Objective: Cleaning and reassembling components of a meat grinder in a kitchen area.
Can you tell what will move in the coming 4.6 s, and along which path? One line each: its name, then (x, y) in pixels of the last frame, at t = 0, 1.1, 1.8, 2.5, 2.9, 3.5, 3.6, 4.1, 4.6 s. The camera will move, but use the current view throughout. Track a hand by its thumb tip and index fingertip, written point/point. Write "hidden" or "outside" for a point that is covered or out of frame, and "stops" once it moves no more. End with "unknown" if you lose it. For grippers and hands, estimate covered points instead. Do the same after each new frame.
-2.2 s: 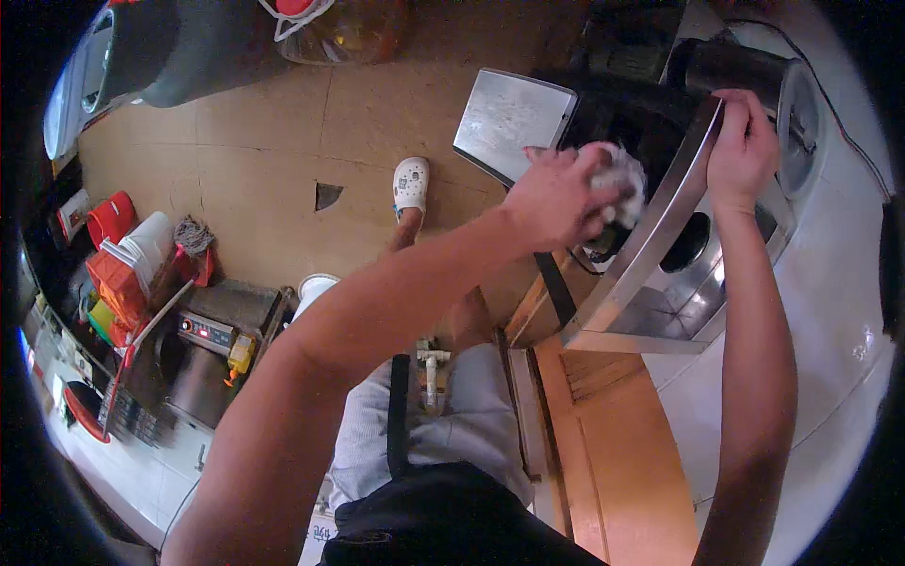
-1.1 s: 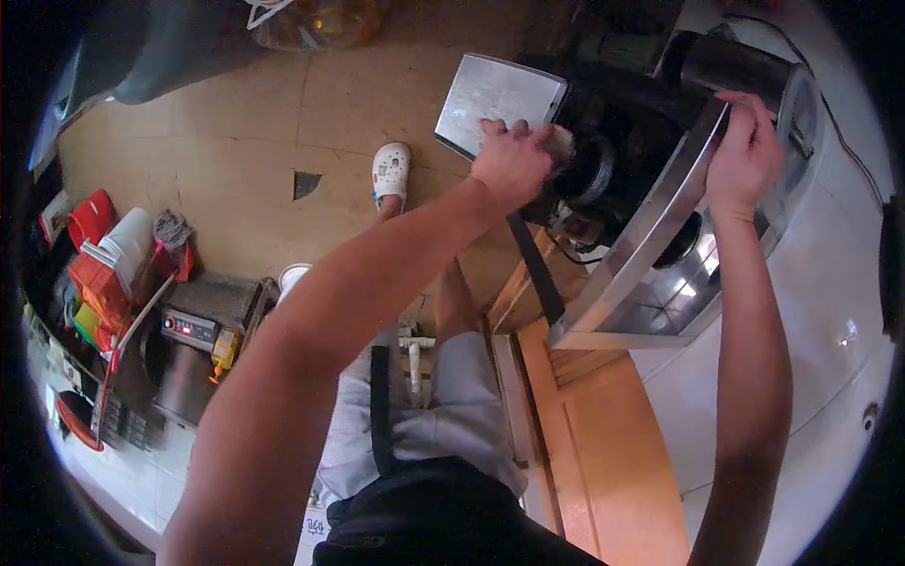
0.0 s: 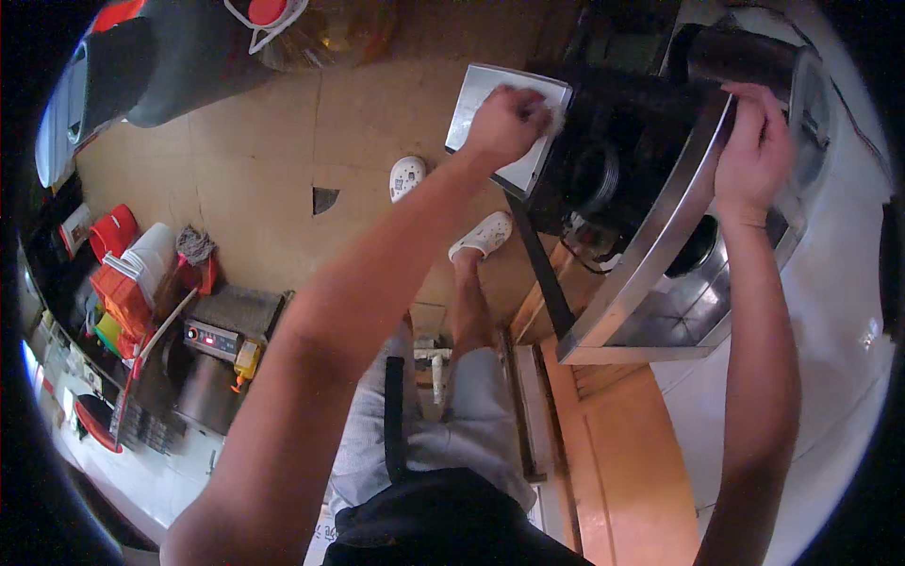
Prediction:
white cleaning rag: (546, 113) (520, 163) (554, 114) (559, 93) (426, 87) (468, 105) (402, 119) (513, 155) (319, 148)
left hand: (544, 117)/(543, 105) (493, 183)/(519, 178) (539, 142)/(554, 102) (551, 118)/(573, 98) (432, 94)/(436, 85) (461, 132)/(460, 123) (415, 123)/(413, 121) (495, 187)/(521, 184) (335, 156)/(330, 146)
right hand: (744, 94)/(728, 86) (764, 106)/(744, 95) (766, 114)/(746, 103) (752, 98)/(752, 101) (757, 97)/(738, 91) (767, 100)/(744, 94) (760, 100)/(743, 96) (754, 149)/(756, 117) (755, 113)/(737, 107)

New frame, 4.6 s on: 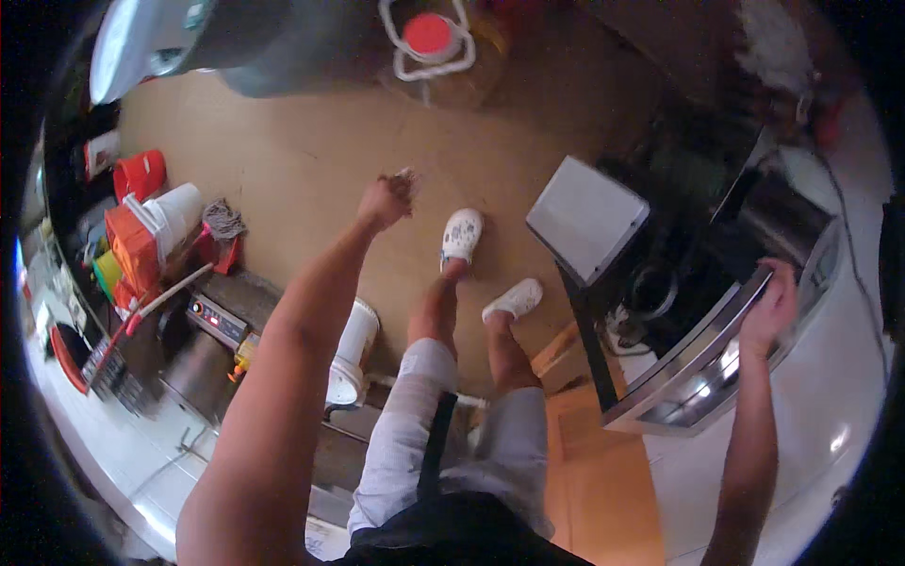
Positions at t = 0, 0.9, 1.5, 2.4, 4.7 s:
white cleaning rag: (402, 183) (345, 518) (409, 507) (423, 502) (409, 509)
left hand: (417, 196)/(411, 183) (339, 522)/(324, 509) (405, 510)/(404, 510) (423, 507)/(420, 504) (418, 514)/(416, 508)
right hand: (777, 272)/(766, 262) (426, 414)/(395, 392) outside outside (410, 516)/(404, 513)

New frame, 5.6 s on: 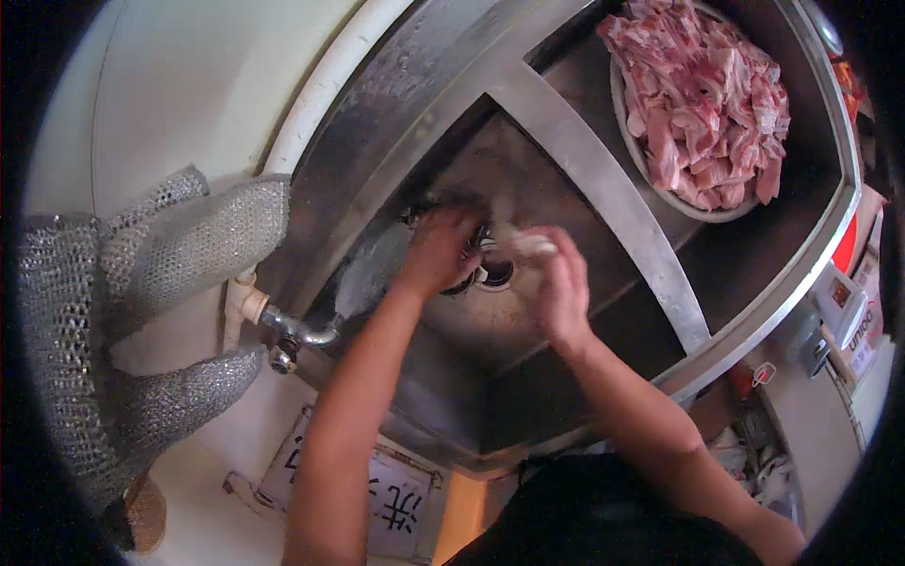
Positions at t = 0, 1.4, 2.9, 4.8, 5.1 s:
white cleaning rag: (523, 248) (400, 272) (441, 243) (404, 223) (412, 212)
metal grinder auger: (445, 226) (370, 341) (417, 314) (414, 265) (412, 268)
left hand: (467, 244)/(470, 217) (389, 311)/(398, 301) (405, 293)/(417, 284) (379, 262)/(395, 276) (398, 265)/(408, 273)
right hand: (545, 248)/(522, 238) (385, 264)/(377, 256) (399, 314)/(368, 293) (407, 263)/(371, 245) (402, 259)/(374, 240)

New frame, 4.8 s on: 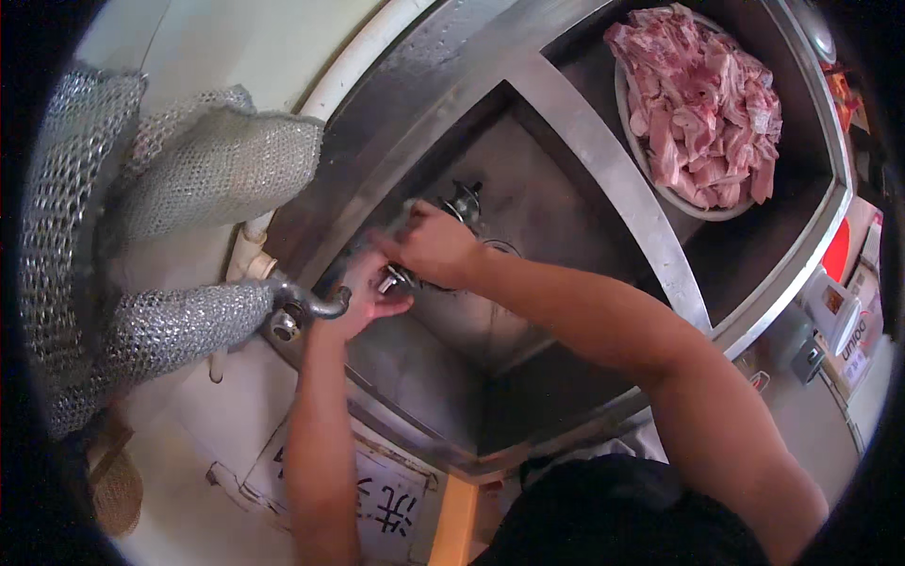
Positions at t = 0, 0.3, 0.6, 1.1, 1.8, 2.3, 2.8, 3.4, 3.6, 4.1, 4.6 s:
white cleaning rag: (407, 215) (415, 204) (416, 206) (399, 246) (412, 237) (396, 270) (396, 274) (389, 287) (421, 262) (438, 221) (471, 192)
metal grinder auger: (421, 248) (417, 253) (397, 261) (400, 270) (408, 271) (388, 317) (389, 320) (383, 332) (396, 288) (387, 249) (393, 305)
left hand: (380, 252)/(396, 268) (399, 256)/(409, 266) (393, 276)/(371, 258) (402, 293)/(378, 272) (417, 294)/(375, 248) (386, 294)/(404, 294) (381, 277)/(414, 293) (374, 287)/(411, 299) (422, 288)/(418, 280) (399, 274)/(384, 258) (392, 289)/(392, 284)
right hand: (409, 255)/(373, 235) (404, 251)/(376, 230) (410, 267)/(396, 250) (408, 258)/(390, 247) (421, 263)/(394, 244) (390, 269)/(372, 263) (398, 277)/(377, 264) (395, 282)/(365, 272) (438, 258)/(426, 242) (425, 241)/(415, 226) (410, 243)/(395, 195)

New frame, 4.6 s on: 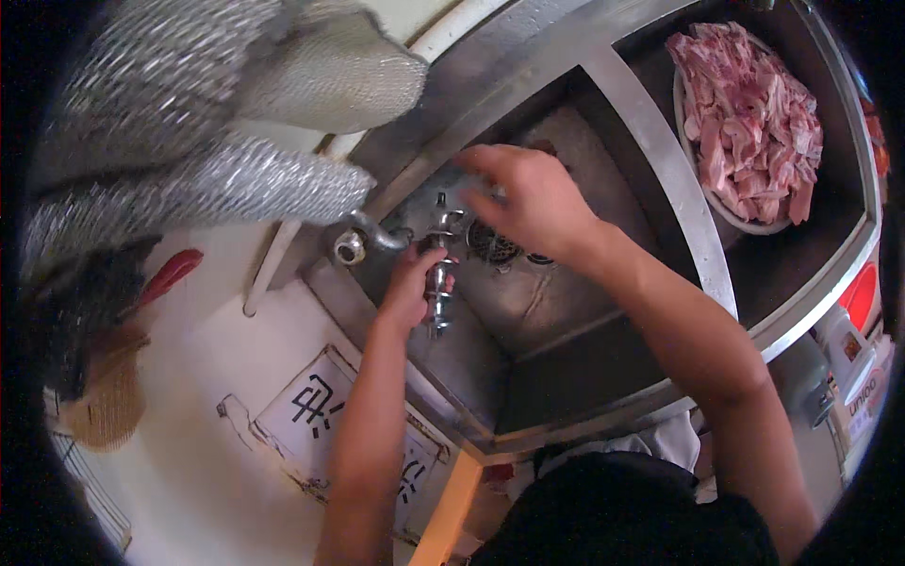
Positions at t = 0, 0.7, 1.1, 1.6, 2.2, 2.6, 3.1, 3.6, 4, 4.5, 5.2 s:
metal grinder auger: (440, 266) (466, 316) (521, 321) (465, 314) (467, 326) (470, 341) (803, 413) (737, 449) (717, 443) (713, 437) (699, 435)
left hand: (442, 250)/(441, 246) (460, 305)/(454, 296) (539, 324)/(535, 304) (488, 301)/(477, 277) (453, 197)/(435, 168) (600, 238)/(601, 197) (814, 408)/(811, 409) (749, 448)/(742, 447) (743, 429)/(731, 429) (732, 429)/(726, 420) (713, 437)/(709, 429)
right hand: (475, 198)/(467, 151) (424, 260)/(421, 208) (615, 358)/(617, 339) (703, 482)/(715, 457) unknown

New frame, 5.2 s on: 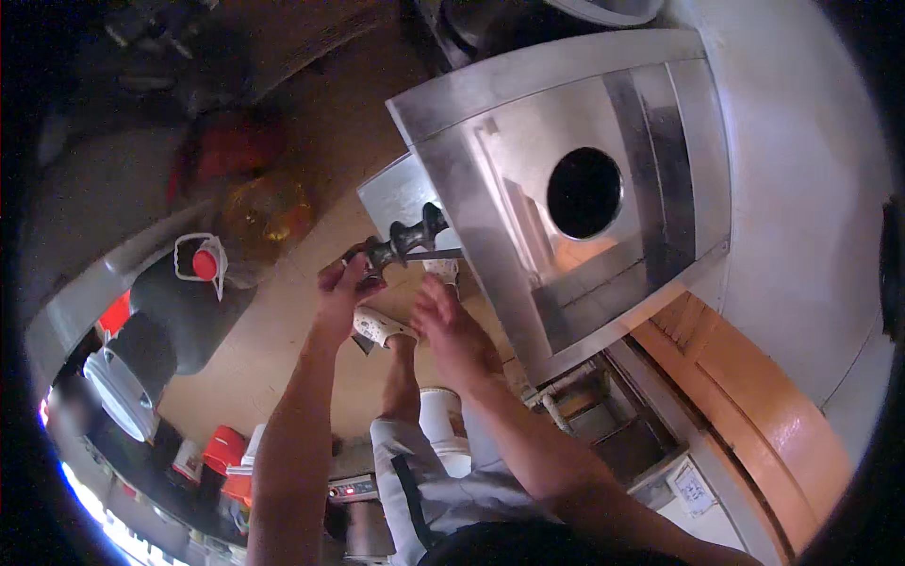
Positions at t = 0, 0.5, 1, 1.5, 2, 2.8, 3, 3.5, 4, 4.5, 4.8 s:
large cooking oil jug with red cap: (252, 226) (252, 226) (252, 226) (252, 226) (252, 226) (252, 226) (252, 226) (252, 226) (252, 226) (252, 226) (265, 257)
left hand: (360, 257)/(370, 253) (386, 244)/(395, 238) (417, 231)/(419, 224) (410, 220)/(421, 217) (419, 218)/(423, 215) (443, 220)/(451, 217) (455, 229)/(461, 215) (411, 248)/(405, 233) (360, 488)/(366, 490) (495, 504)/(496, 498) (506, 492)/(505, 486)
right hand: (412, 308)/(425, 281) (420, 373)/(426, 346) (423, 378)/(424, 355) (426, 379)/(425, 361) (426, 377)/(427, 358) (445, 361)/(445, 345) (463, 356)/(463, 341) (445, 363)/(444, 348) (277, 297)/(255, 273) (256, 250)/(253, 231) (267, 291)/(265, 265)

